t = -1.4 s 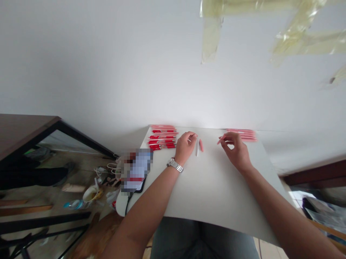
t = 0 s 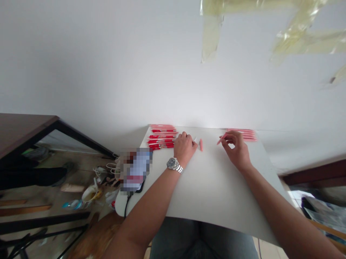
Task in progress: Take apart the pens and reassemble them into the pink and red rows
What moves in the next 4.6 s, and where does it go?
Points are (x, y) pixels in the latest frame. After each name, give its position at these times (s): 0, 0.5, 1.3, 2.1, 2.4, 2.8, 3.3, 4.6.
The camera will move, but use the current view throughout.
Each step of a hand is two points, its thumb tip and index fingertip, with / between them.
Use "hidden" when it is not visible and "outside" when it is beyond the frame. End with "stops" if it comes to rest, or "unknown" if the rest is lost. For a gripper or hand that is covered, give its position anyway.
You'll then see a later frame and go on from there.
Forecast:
pink pen barrel: (222, 140) (221, 138) (218, 141) (216, 143) (215, 143) stops
white ink refill: (195, 142) (194, 139) (193, 139) (197, 134) (198, 134) (198, 134) (202, 137) (206, 139)
left hand: (193, 142)/(192, 144) (193, 140)/(192, 142) (195, 134)/(193, 136) (195, 132)/(193, 133) (195, 131)/(193, 133) (197, 133)/(195, 134) (201, 136)/(199, 137) (206, 141)/(206, 141)
right hand: (222, 140)/(226, 135) (223, 141)/(222, 132) (218, 144)/(221, 137) (217, 145)/(217, 142) (217, 146)/(215, 143) stops

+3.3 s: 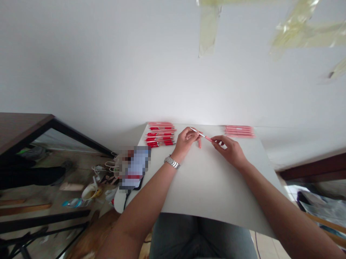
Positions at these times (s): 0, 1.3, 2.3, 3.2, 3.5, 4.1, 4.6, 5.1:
white ink refill: (201, 134) (204, 136) (208, 133) (207, 132) (207, 133) (204, 135) stops
left hand: (199, 133)/(198, 134) (204, 137)/(204, 138) (196, 142)/(198, 138) (198, 141)/(199, 139) (197, 138)/(198, 134) (194, 129)/(192, 129) (195, 130)/(193, 129) (197, 133)/(197, 132)

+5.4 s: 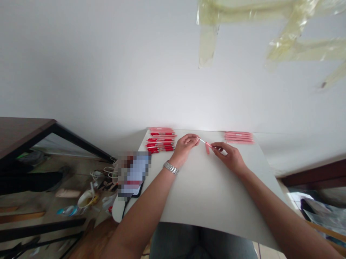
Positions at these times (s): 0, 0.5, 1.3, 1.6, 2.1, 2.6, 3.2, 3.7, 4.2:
white ink refill: (203, 141) (210, 137) (210, 136) (211, 136) (209, 138) (205, 141) (204, 142) (203, 142) hidden
pink pen grip section: (207, 149) (207, 149) (202, 147) (202, 146) (191, 134) (193, 131) (196, 132) (200, 135) (202, 137)
left hand: (199, 140)/(198, 138) (202, 145)/(203, 142) (205, 149)/(204, 149) (201, 149)/(203, 147) (196, 137)/(193, 137) (192, 134)/(188, 134) (194, 135)/(190, 135) (200, 139)/(196, 138) (202, 141)/(198, 140)

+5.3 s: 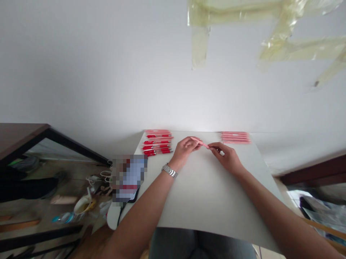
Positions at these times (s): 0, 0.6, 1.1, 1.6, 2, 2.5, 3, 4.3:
left hand: (198, 142)/(199, 142) (195, 140)/(197, 139) (195, 140)/(197, 140) (192, 137)/(193, 136) (193, 139)/(196, 137) (193, 138)/(194, 138) (194, 139)/(196, 137) (190, 136)/(195, 136)
right hand: (212, 150)/(209, 148) (212, 149)/(212, 146) (214, 147)/(211, 146) (213, 147)/(214, 145) (216, 146)/(215, 150) (213, 148)/(214, 144) (216, 146)/(214, 151) (212, 148)/(215, 143)

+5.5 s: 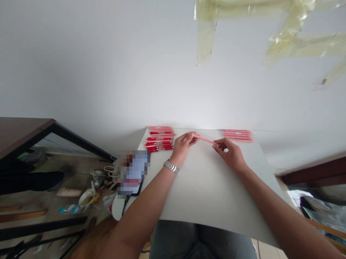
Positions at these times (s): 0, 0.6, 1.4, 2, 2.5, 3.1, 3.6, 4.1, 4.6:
pink pen barrel: (210, 142) (210, 142) (210, 142) (210, 142) (210, 141) (218, 140) (219, 144) stops
pink pen grip section: (195, 135) (196, 136) (195, 135) (196, 136) (195, 136) (203, 142) (206, 154) (209, 157) (213, 159)
left hand: (193, 134)/(197, 135) (194, 135)/(198, 134) (193, 134)/(197, 135) (194, 134)/(198, 136) (194, 134)/(198, 136) (202, 141)/(202, 141) (212, 152)/(211, 151) (214, 154)/(210, 152) (207, 146)/(205, 147)
right hand: (214, 146)/(215, 144) (217, 144)/(215, 147) (214, 146)/(215, 144) (214, 146)/(214, 146) (215, 145)/(214, 145) (224, 138)/(223, 139) (223, 139)/(222, 144) (219, 142)/(221, 135) (220, 141)/(220, 136)

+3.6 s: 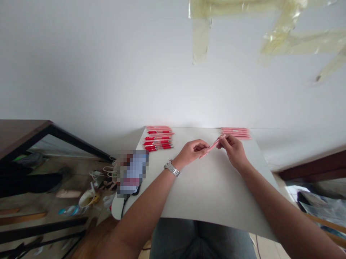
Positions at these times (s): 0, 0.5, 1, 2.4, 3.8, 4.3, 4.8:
pink pen grip section: (204, 153) (207, 156) (211, 157) (208, 156) (207, 153) (203, 142) (204, 145)
left hand: (210, 150)/(209, 149) (212, 152)/(209, 151) (205, 144)/(204, 145) (212, 155)/(211, 150) (210, 152)/(208, 149) (206, 145)/(205, 141) (207, 147)/(207, 145)
right hand: (220, 138)/(219, 142) (217, 140)/(219, 133) (218, 140)/(218, 134) (217, 139)/(219, 134) (214, 142)/(214, 142) (213, 147)/(211, 146) (213, 148)/(210, 147)

